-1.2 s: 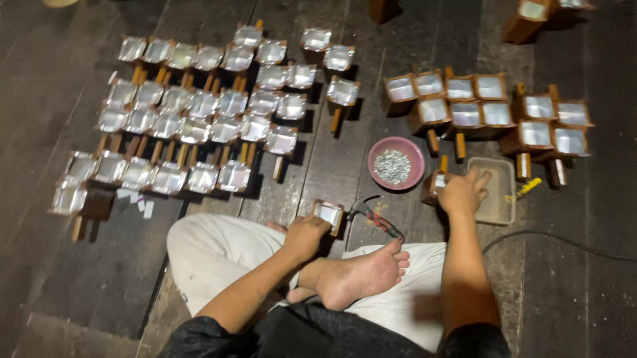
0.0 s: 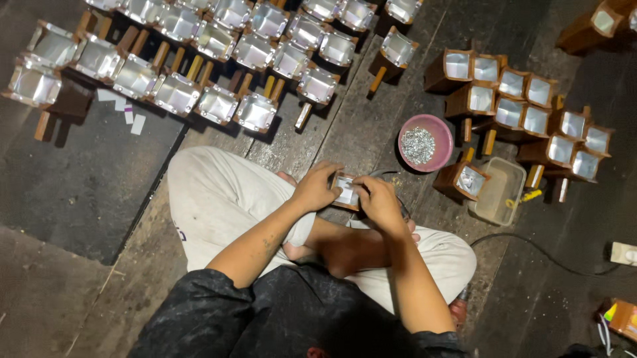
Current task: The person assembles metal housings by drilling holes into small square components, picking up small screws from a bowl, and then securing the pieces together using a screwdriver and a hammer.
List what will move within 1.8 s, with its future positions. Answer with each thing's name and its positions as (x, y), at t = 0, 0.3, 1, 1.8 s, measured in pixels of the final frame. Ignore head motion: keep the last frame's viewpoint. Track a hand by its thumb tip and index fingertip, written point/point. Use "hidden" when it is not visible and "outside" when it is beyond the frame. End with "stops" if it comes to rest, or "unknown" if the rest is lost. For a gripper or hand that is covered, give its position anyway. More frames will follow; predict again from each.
small metal strip: (347, 185) (344, 182) (347, 179) (345, 170)
right hand: (356, 188)/(351, 181) (350, 192)/(351, 187) (360, 181)/(357, 177) (351, 167)/(353, 168)

